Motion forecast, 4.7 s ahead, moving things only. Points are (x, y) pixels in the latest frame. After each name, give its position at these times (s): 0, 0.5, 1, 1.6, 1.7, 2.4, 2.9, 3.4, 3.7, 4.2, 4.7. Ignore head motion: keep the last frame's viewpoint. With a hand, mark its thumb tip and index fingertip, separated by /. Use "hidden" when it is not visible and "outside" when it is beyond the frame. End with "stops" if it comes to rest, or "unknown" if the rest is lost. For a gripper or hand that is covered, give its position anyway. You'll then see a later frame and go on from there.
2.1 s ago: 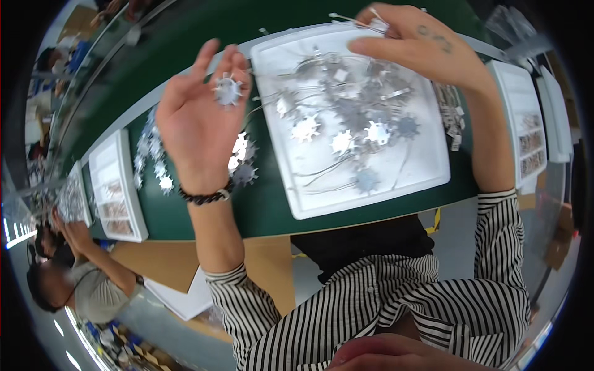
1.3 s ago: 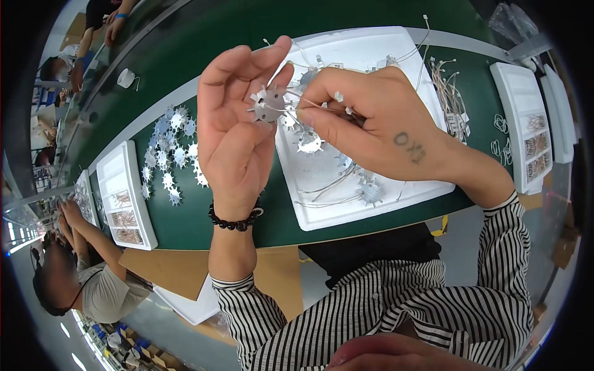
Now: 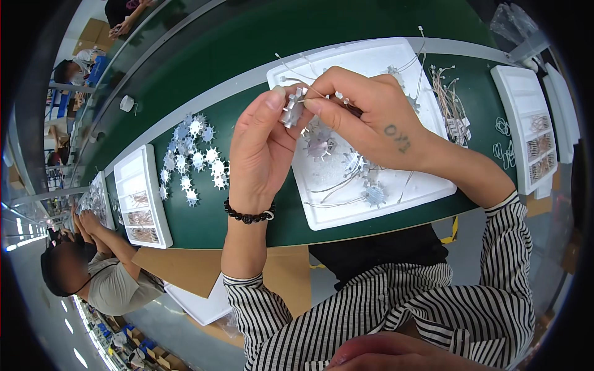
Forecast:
star-shaped metal LED board: (293, 108) (253, 114) (343, 98) hidden hidden hidden hidden hidden hidden hidden hidden
star-shaped metal LED board: hidden hidden hidden hidden hidden (262, 150) (264, 154) (263, 159) (261, 166) (229, 112) (287, 77)
star-shaped metal LED board: hidden hidden hidden hidden hidden hidden hidden hidden hidden (211, 129) (260, 104)
bunch of white connector wires: (334, 98) hidden hidden hidden (359, 54) (372, 80) (371, 87) (351, 80) (340, 77) (348, 79) (337, 89)
left hand: (268, 97)/(294, 88) (232, 105)/(243, 103) (242, 92)/(254, 95) (241, 154)/(227, 133) (251, 166)/(239, 139) (258, 168)/(233, 141) (269, 162)/(240, 144) (274, 168)/(263, 150) (278, 173)/(267, 160) (223, 123)/(208, 111) (287, 93)/(270, 71)
right hand: (318, 110)/(318, 103) (390, 14)/(357, 43) (333, 120)/(335, 96) (354, 64)/(365, 74) (351, 83)/(367, 98) (317, 47)/(307, 62) (310, 50)/(300, 66) (298, 82)/(295, 93) (302, 89)/(296, 97) (313, 89)/(301, 91) (320, 91)/(318, 85)

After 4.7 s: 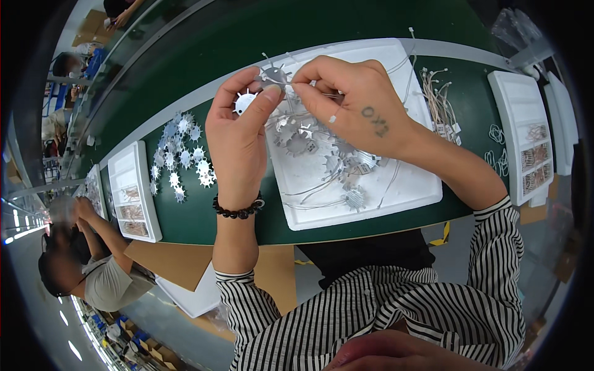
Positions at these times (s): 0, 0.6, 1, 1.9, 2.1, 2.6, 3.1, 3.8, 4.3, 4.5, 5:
star-shaped metal LED board: (273, 77) (276, 79) (276, 83) (288, 93) (288, 94) (291, 100) (248, 99) hidden hidden hidden hidden
star-shaped metal LED board: (246, 103) (246, 106) (245, 111) (255, 114) (257, 115) (271, 116) (203, 126) hidden hidden hidden (252, 113)
star-shaped metal LED board: hidden hidden hidden hidden hidden hidden hidden hidden (329, 178) (326, 177) (269, 64)
bunch of white connector wires: (320, 89) (318, 95) (321, 93) (320, 110) (319, 108) (323, 102) (379, 64) hidden hidden hidden (334, 48)
left hand: (272, 92)/(257, 70) (276, 95)/(261, 75) (276, 98)/(262, 77) (278, 102)/(278, 81) (277, 102)/(276, 81) (274, 93)/(276, 75) (237, 93)/(227, 83) (298, 184)/(297, 158) (321, 193)/(320, 166) (318, 194)/(316, 164) (240, 75)/(264, 71)
right hand: (304, 91)/(302, 85) (304, 99)/(303, 92) (310, 98)/(315, 94) (315, 105)/(319, 102) (315, 104)/(318, 100) (308, 100)/(315, 95) (321, 75)/(317, 71) (354, 79)/(345, 64) (321, 90)/(312, 84) (325, 96)/(310, 90) (337, 46)/(333, 53)

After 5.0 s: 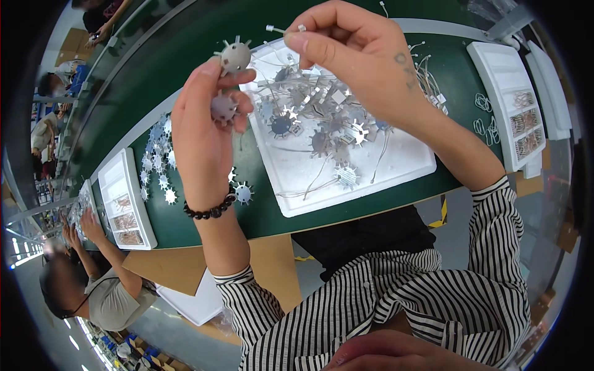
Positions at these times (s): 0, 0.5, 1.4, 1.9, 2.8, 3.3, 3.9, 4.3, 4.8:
star-shaped metal LED board: (223, 108) (249, 111) hidden hidden (221, 76) (257, 74) (238, 82) (249, 93) (264, 95)
star-shaped metal LED board: (235, 57) (264, 71) (269, 89) (287, 76) hidden hidden hidden hidden hidden
bunch of white connector wires: (295, 31) (296, 75) (296, 85) hidden hidden hidden (269, 88) (272, 88) (276, 87)
left hand: (206, 71)/(232, 64) (236, 74)/(264, 69) (259, 87)/(268, 85) (241, 77)/(256, 75) (221, 79)/(218, 61) (254, 93)/(242, 65) (243, 94)/(232, 74) (262, 103)/(239, 91) (273, 104)/(253, 95)
right hand: (297, 28)/(296, 35) (289, 82)/(291, 78) (287, 95)/(291, 87) (291, 91)/(288, 66) (352, 6)/outside (289, 105)/(297, 104) (290, 94)/(295, 99) (284, 96)/(287, 105) (281, 97)/(287, 115)

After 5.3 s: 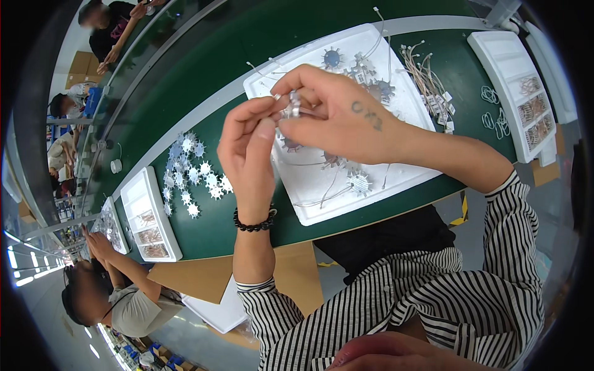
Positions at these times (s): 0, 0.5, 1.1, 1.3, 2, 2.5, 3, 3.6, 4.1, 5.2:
star-shaped metal LED board: (292, 105) (337, 109) hidden hidden hidden hidden hidden hidden hidden hidden
star-shaped metal LED board: (262, 203) (262, 203) (262, 203) (262, 203) (262, 203) (264, 212) (270, 220) (267, 216) (270, 219) (323, 213)
bunch of white connector wires: hidden hidden hidden (417, 83) (411, 48) (307, 194) (313, 218) (310, 230) (310, 231) (321, 223)
left hand: (268, 122)/(266, 99) (227, 108)/(238, 103) (197, 187)/(188, 177) (215, 217)/(207, 210) (251, 197)/(233, 191) (272, 205)/(254, 203) (284, 213)/(257, 209) (282, 210)/(258, 207) (281, 214)/(259, 206) (297, 199)/(296, 186)
right hand: (289, 127)/(281, 100) (333, 126)/(340, 101) (410, 91)/(425, 88) (414, 84)/(421, 83) (416, 40)/(422, 58) (323, 200)/(322, 192) (316, 211)/(311, 213) (314, 222)/(317, 224) (311, 233)/(312, 230) (323, 212)/(310, 191)

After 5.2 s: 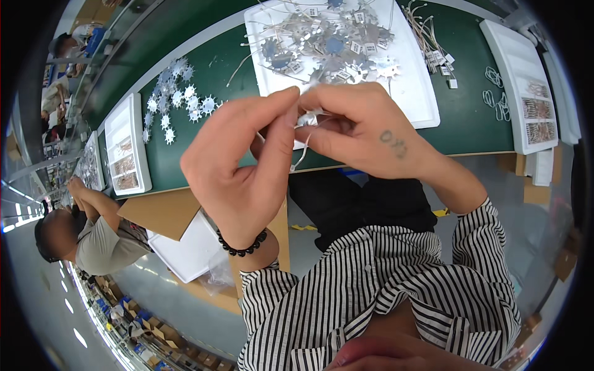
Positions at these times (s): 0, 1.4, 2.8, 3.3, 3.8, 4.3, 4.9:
star-shaped metal LED board: hidden (173, 138) (230, 150) (249, 146) (280, 119) hidden hidden
bunch of white connector wires: (303, 153) (256, 112) (254, 139) (265, 148) (336, 115) (401, 91) hidden
left hand: (279, 110)/(280, 90) (180, 138)/(165, 133) (232, 157)/(220, 131) (250, 151)/(240, 128) (272, 146)/(268, 114) (395, 183)/(397, 108) (201, 131)/(193, 128)
right hand: (308, 139)/(296, 112) (276, 108)/(274, 105) (261, 146)/(262, 136) (261, 144)/(253, 142) (297, 129)/(291, 112) (377, 140)/(377, 101) (386, 102)/(392, 62)

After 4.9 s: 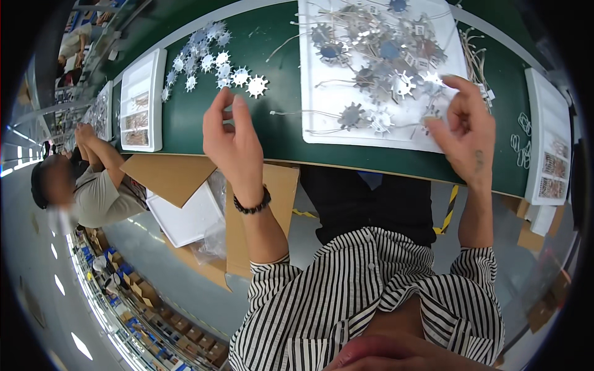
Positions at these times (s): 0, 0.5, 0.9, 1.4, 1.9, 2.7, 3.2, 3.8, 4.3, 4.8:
star-shaped metal LED board: (257, 85) (272, 92) (262, 94) (248, 119) (263, 132) (299, 130) (387, 114) hidden hidden hidden
bunch of white connector wires: hidden hidden hidden hidden (275, 155) (284, 116) (329, 93) hidden hidden hidden
left hand: (242, 98)/(231, 92) (278, 97)/(260, 95) (264, 98)/(254, 90) (260, 117)/(245, 109) (276, 134)/(258, 119) (291, 169)/(282, 124) (279, 122)/(274, 77) outside/(185, 352) outside (208, 341)/(214, 331)
right hand: (428, 118)/(442, 84) (458, 96)/(452, 84) (445, 73)/(445, 62) (335, 131)/(333, 126) (289, 156)/(317, 177) (304, 147)/(307, 116) (375, 116)/(387, 101) (410, 94)/(411, 78) (471, 121)/(471, 115) (448, 122)/(448, 122)

